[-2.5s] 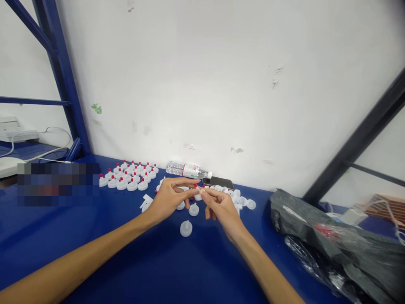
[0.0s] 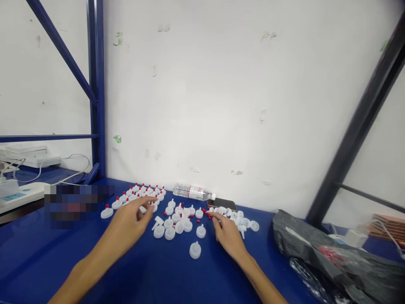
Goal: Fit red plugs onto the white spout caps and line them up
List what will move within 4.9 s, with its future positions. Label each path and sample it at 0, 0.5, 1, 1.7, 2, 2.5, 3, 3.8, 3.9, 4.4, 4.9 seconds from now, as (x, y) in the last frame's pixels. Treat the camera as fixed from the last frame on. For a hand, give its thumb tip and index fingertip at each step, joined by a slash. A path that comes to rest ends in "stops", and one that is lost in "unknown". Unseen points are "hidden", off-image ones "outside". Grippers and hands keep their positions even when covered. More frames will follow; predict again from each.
white spout cap: (195, 250) (195, 250) (193, 247) (190, 251) (189, 251) (185, 255) (137, 260) (120, 218) (119, 218) (122, 214) (123, 213)
small red plug: hidden hidden hidden hidden (189, 245) (186, 246) (157, 231) (121, 211) (120, 211) (121, 207) (123, 206)
left hand: (155, 206)/(156, 202) (184, 251)/(189, 240) (185, 268)/(199, 250) (184, 267)/(199, 254) (184, 267)/(198, 256) (178, 250)/(190, 242) (133, 246)/(140, 248) (120, 210)/(120, 213) (119, 209)/(121, 213) (118, 210)/(123, 205) (121, 205)/(123, 203)
right hand: (214, 218)/(208, 213) (214, 221)/(209, 216) (212, 221)/(211, 223) (191, 243)/(186, 249) (189, 246)/(184, 244) (184, 251)/(182, 230) (194, 241)/(190, 226) (203, 228)/(198, 226) (202, 228)/(197, 227) (211, 224)/(199, 217) (203, 227)/(200, 227)

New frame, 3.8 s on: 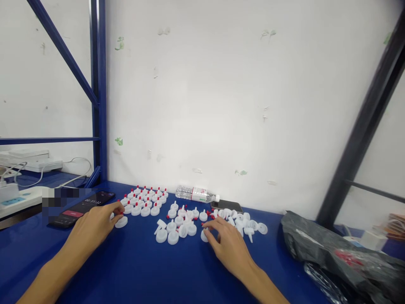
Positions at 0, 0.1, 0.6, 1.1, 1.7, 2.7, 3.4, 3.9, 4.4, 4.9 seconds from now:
white spout cap: (204, 236) (204, 236) (204, 236) (204, 236) (204, 236) (193, 261) (189, 270) (140, 226) (135, 217) (135, 216)
small red plug: hidden hidden hidden hidden hidden (195, 245) hidden hidden (135, 209) hidden
left hand: (120, 212)/(121, 216) (120, 212)/(122, 216) (119, 213)/(124, 208) (121, 208)/(124, 205) (134, 207)/(136, 203) (186, 269)/(190, 262) (189, 255)/(193, 266) (138, 220)/(141, 219) (133, 215)/(135, 209) (134, 214)/(136, 209)
right hand: (208, 230)/(202, 229) (207, 230)/(201, 230) (216, 227)/(204, 220) (208, 229)/(205, 230) (206, 234)/(204, 236) (193, 249)/(191, 248) (189, 268)/(187, 261) (200, 231)/(193, 243) (203, 225)/(197, 238) (201, 238)/(193, 222)

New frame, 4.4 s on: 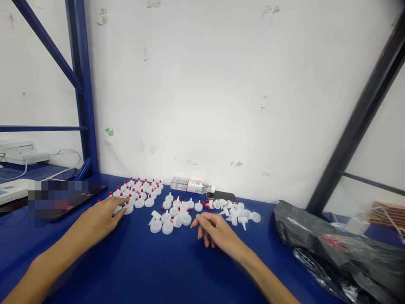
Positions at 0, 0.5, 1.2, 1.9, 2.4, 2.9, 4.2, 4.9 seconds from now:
white spout cap: (186, 220) (186, 220) (186, 220) (186, 220) (187, 227) (176, 250) (168, 255) (171, 257)
left hand: (126, 207)/(129, 201) (127, 206)/(129, 201) (131, 201)/(133, 197) (132, 201)/(135, 198) (134, 203)/(138, 200) (148, 211)/(151, 209) (169, 266)/(175, 251) (173, 267)/(173, 257)
right hand: (197, 215)/(191, 228) (195, 228)/(187, 212) (211, 216)/(208, 205) (208, 218)/(207, 218) (189, 219)/(187, 222) (184, 226)/(185, 228) (174, 253)/(171, 252) (174, 250)/(170, 252)

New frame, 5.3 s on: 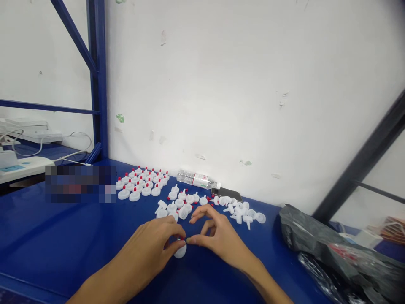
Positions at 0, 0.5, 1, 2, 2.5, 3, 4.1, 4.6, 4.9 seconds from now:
white spout cap: (180, 250) (145, 217) (146, 211) (149, 196) stops
white spout cap: hidden hidden (237, 203) (204, 220) (193, 243) (192, 241) (190, 243) (143, 237) (139, 215)
small red plug: (184, 240) hidden hidden (150, 189) stops
left hand: (181, 240)/(184, 241) (145, 209)/(145, 214) unknown
right hand: (188, 242)/(192, 220) (200, 217)/(197, 217) (232, 199)/(227, 197) (207, 214)/(202, 215) (216, 211)/(211, 202) (215, 209)/(214, 211) (190, 237)/(187, 215) (190, 232)/(190, 217) (191, 230)/(188, 220)

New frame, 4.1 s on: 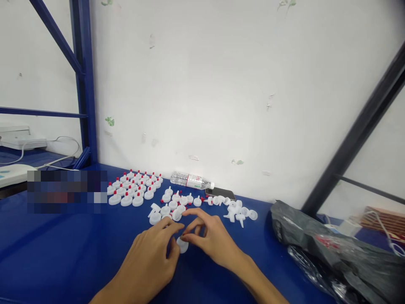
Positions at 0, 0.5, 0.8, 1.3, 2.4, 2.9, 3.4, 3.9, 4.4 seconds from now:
white spout cap: (182, 244) (135, 242) (131, 220) (148, 200) (144, 200) stops
white spout cap: hidden hidden hidden hidden (215, 213) (184, 243) (179, 241) stops
small red plug: (182, 236) hidden hidden hidden (145, 193) stops
left hand: (174, 239)/(184, 234) (135, 231)/(137, 236) (129, 211)/(131, 216) (148, 193)/(149, 197) (167, 220)/(167, 217) (182, 237)/(182, 243) (179, 231)/(183, 235) (181, 232)/(183, 237) (181, 233)/(182, 239)
right hand: (182, 238)/(180, 217) (183, 233)/(182, 218) (183, 231)/(181, 221) (188, 225)/(182, 214) (212, 217)/(212, 212) (190, 239)/(184, 230) (214, 208)/(211, 194) (211, 205)/(212, 205) (215, 201)/(212, 202)

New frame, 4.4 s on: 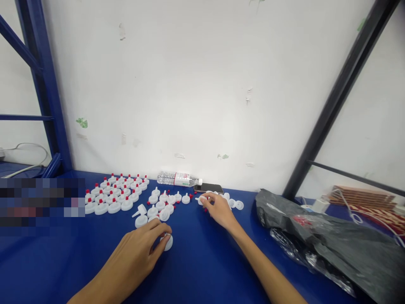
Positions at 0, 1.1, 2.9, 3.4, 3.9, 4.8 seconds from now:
white spout cap: (167, 241) (166, 242) hidden (61, 221) hidden hidden
white spout cap: hidden hidden hidden hidden (206, 197) (167, 225)
white spout cap: (201, 200) (191, 212) stops
left hand: (168, 234)/(170, 240) (168, 243)/(172, 227) unknown
right hand: (202, 198)/(200, 198) (200, 225)/(204, 225) (187, 205)/(185, 215) (214, 194)/(212, 188) (204, 200)/(202, 195) (166, 237)/(174, 224)

